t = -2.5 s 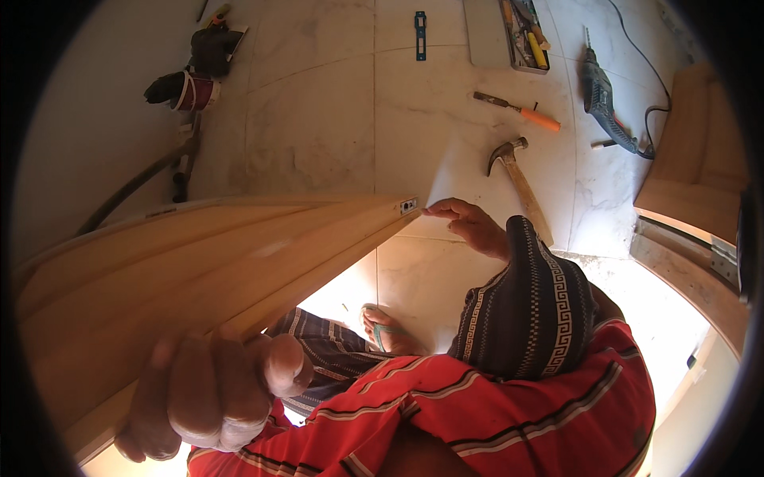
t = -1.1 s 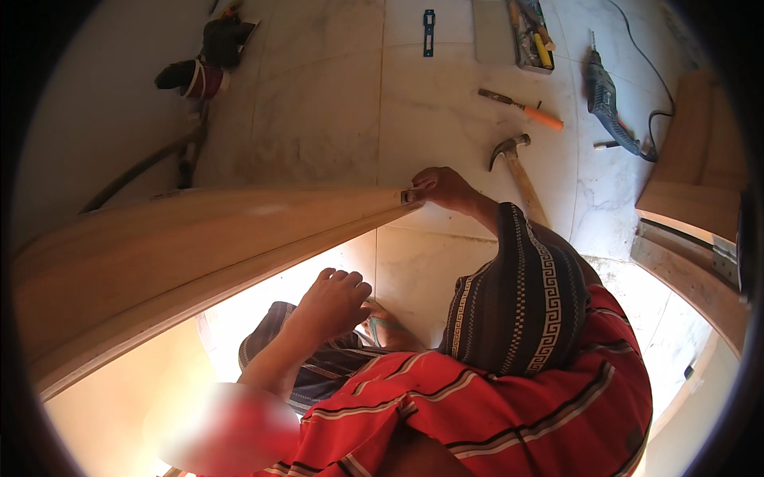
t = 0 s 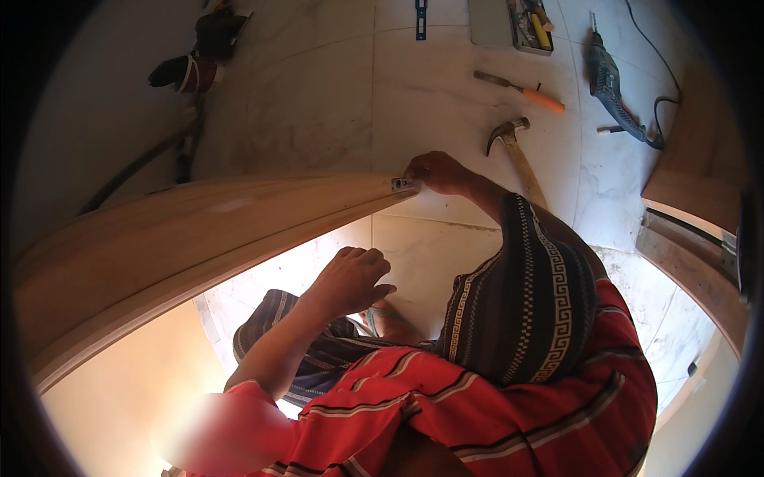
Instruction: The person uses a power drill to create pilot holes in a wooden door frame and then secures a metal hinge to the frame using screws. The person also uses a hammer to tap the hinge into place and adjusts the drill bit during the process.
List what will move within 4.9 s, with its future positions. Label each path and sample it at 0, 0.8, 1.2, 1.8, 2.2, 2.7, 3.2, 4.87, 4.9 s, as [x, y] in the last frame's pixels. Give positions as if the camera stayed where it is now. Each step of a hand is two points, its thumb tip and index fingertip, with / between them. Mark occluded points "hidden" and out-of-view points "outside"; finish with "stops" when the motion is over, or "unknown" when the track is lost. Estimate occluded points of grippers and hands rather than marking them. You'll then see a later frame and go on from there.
wooden door leaf with flush bolt: [191, 244] [191, 244] [191, 244] [191, 244] [191, 244] [191, 244] [191, 244] [198, 219] [198, 223]
left hand: [391, 289]/[384, 271] [388, 288]/[378, 274] [387, 289]/[378, 277] [388, 291]/[382, 274] [396, 265]/[384, 248] [397, 268]/[389, 256] [396, 325]/[402, 318] [322, 208]/[312, 191] [321, 213]/[311, 193]
right hand: [410, 177]/[409, 175] [436, 192]/[421, 176] [426, 213]/[407, 191] [422, 189]/[418, 174] [404, 186]/[413, 190] [413, 189]/[415, 189] [425, 171]/[417, 158] [438, 160]/[433, 158] [436, 161]/[431, 159]

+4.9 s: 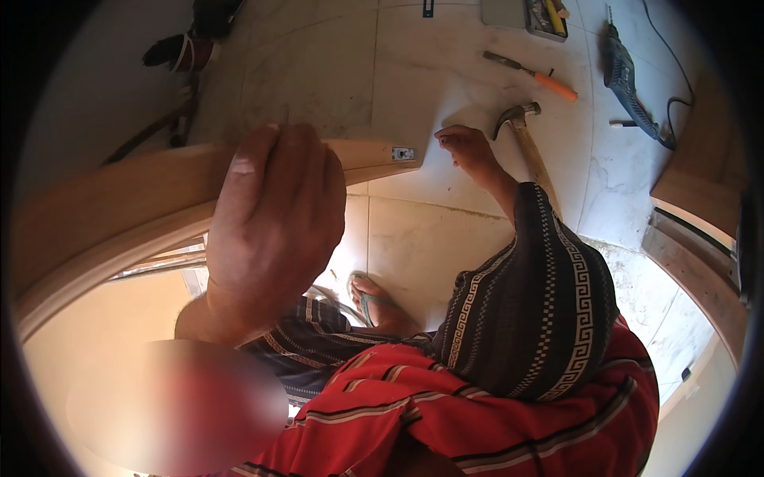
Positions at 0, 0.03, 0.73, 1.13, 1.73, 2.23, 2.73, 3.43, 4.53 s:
dark corded power drill: [621, 75] [621, 75] [621, 75] [621, 75] [621, 75] [621, 75] [621, 75] [621, 75] [617, 60]
wooden door leaf with flush bolt: [179, 200] [180, 204] [187, 225] [184, 225] [180, 222] [171, 223] [177, 218] [184, 219] [184, 219]
left hand: [312, 187]/[300, 167] [311, 192]/[300, 169] [317, 220]/[305, 177] [317, 219]/[304, 178] [321, 211]/[304, 170] [317, 211]/[310, 175] [327, 218]/[307, 186] [400, 287]/[403, 261] [391, 306]/[393, 282]
right hand: [442, 142]/[436, 139] [440, 143]/[434, 140] [417, 166]/[415, 171] [416, 164]/[422, 173] [401, 135]/[426, 170] [414, 165]/[407, 149] [400, 169]/[401, 162] [425, 181]/[424, 173] [601, 65]/[634, 71]

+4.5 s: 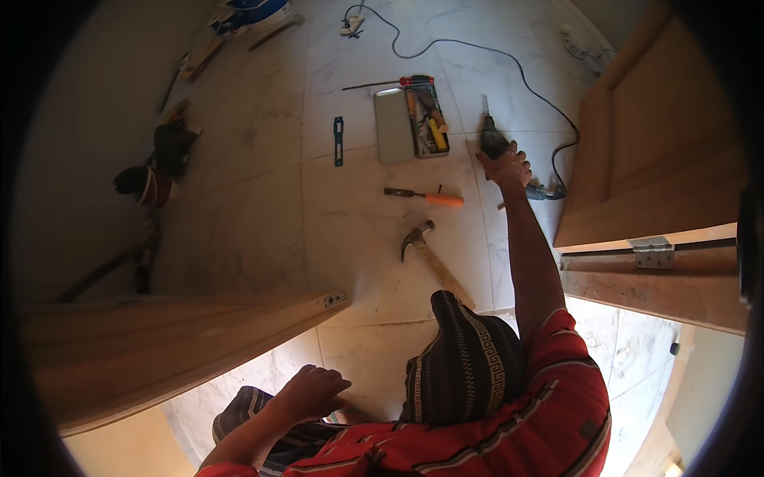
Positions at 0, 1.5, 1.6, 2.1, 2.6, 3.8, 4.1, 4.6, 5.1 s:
dark corded power drill: [495, 144] [390, 248] [389, 251] [401, 267] [429, 212] [454, 182] [450, 186] [453, 173] [488, 192]
long silver twist drill bit: [485, 104] [325, 140] [325, 140] [351, 165] [367, 139] hidden hidden [425, 128] hidden
left hand: [349, 404]/[347, 386] [357, 213]/[379, 194] [358, 217]/[379, 197] [380, 231]/[397, 212] [410, 158]/[413, 167] [449, 145]/[442, 149] [449, 154]/[443, 158] [434, 121]/[439, 130] [437, 125]/[436, 121]
right hand: [483, 156]/[514, 144] [450, 231]/[422, 254] [443, 232]/[420, 260] [426, 237]/[416, 269] [422, 269]/[451, 198] [458, 205]/[462, 165] [458, 211]/[460, 171] [461, 202]/[466, 160] [488, 222]/[508, 183]

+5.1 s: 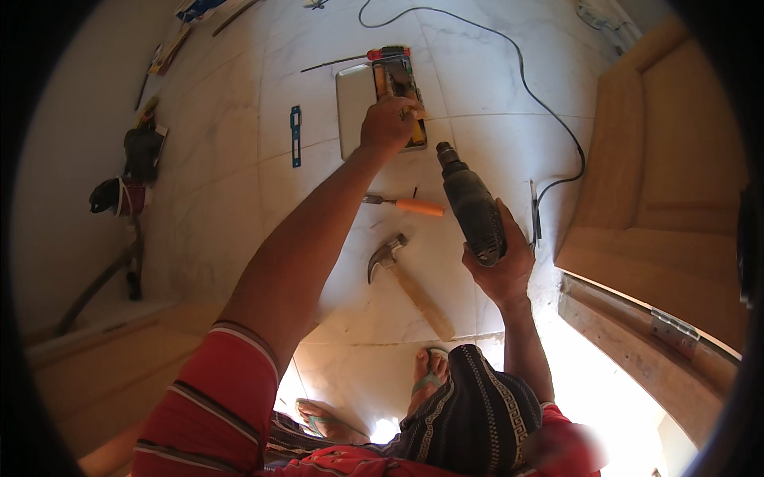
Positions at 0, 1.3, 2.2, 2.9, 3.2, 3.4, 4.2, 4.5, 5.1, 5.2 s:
dark corded power drill: [473, 211] [522, 226] [439, 260] [386, 291] [381, 306] [370, 313] [366, 308] [367, 300] [394, 309] [406, 313]
short metal driver bit: hidden [426, 98] [332, 175] [285, 233] [283, 235] [278, 236] [263, 240] [267, 242] [289, 234] [290, 230]
left hand: [413, 114]/[412, 108] [424, 99]/[428, 104] [329, 181]/[337, 179] [287, 232]/[302, 222] [269, 238]/[298, 228] [234, 238]/[286, 243] [255, 228]/[289, 247] [267, 222]/[290, 241] [347, 268]/[336, 236] [341, 256]/[348, 240]
right hand: [472, 247]/[501, 199] [515, 270]/[518, 244] [453, 313]/[437, 276] [423, 307]/[390, 286] [425, 323]/[379, 300] [415, 325]/[373, 309] [401, 327]/[366, 306] [388, 324]/[370, 301] [416, 339]/[397, 309] [435, 348]/[414, 321]

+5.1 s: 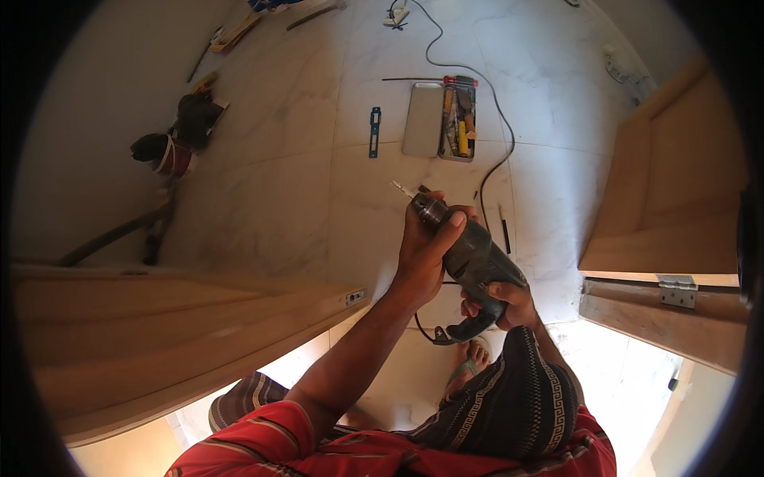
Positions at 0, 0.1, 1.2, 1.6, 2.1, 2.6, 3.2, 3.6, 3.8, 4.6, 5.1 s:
dark corded power drill: [480, 261] [497, 257] hidden hidden hidden hidden hidden hidden hidden hidden hidden
left hand: [457, 216]/[443, 197] [464, 200]/[460, 196] unknown
right hand: [495, 288]/[471, 271] [516, 288]/[491, 276] unknown

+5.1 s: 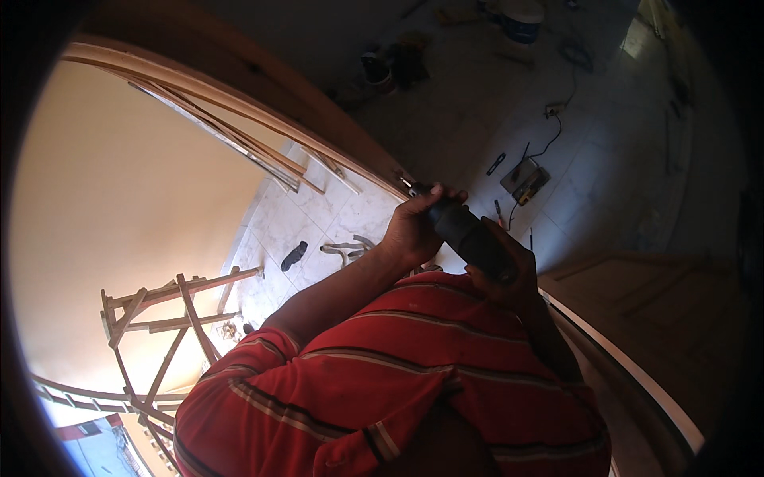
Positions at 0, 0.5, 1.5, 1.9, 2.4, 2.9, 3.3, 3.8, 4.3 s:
dark corded power drill: [470, 237] [477, 237] [523, 258] [553, 239] [492, 243] [474, 239] stops
wooden door leaf with flush bolt: [245, 78] [245, 78] [282, 94] [283, 94] [268, 95] stops
short metal driver bit: [406, 182] [407, 182] [459, 200] [502, 161] [431, 187] [414, 188] stops
left hand: [434, 188]/[444, 188] [397, 182]/[410, 174] [399, 177]/[407, 176] [406, 183]/[410, 180] [428, 227]/[432, 227] [420, 215]/[427, 213] stops
right hand: [473, 269]/[488, 221] [478, 268]/[492, 216] [525, 297]/[543, 250] [549, 281]/[563, 249] [494, 270]/[508, 232] [474, 265]/[482, 228] stops

